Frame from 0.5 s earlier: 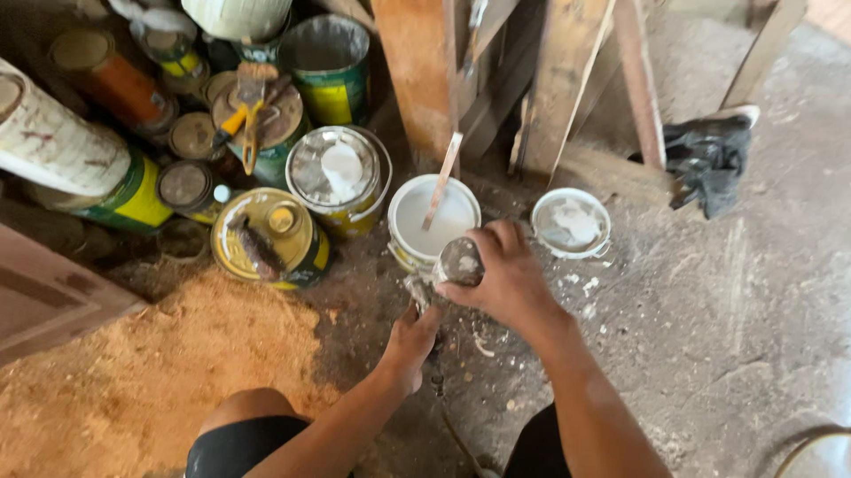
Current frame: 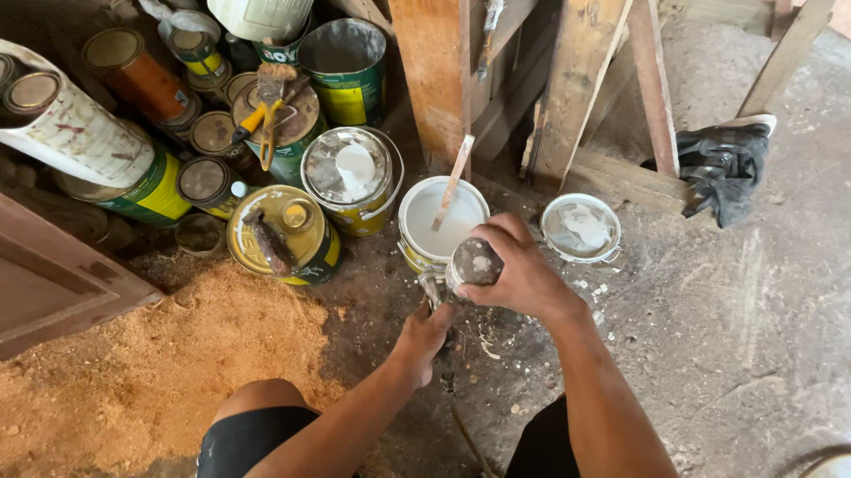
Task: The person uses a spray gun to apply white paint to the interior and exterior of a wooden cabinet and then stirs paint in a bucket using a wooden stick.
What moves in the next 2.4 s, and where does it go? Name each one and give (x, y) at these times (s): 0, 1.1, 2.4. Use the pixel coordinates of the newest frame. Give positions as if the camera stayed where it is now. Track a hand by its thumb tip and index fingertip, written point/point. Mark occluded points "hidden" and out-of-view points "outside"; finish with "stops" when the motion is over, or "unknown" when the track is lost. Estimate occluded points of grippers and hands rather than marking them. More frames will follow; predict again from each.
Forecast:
spray gun with white paint cup: (440, 292) (349, 244) (370, 228)
small round gray spray cup lid: (476, 262) (561, 215) (561, 215)
wooden stirring stick: (453, 182) (453, 182) (464, 205)
left hand: (453, 308)/(452, 297) (340, 257)/(352, 259) (367, 242)/(378, 238)
right hand: (465, 294)/(474, 234) (490, 181)/(520, 168) (459, 205)/(466, 203)

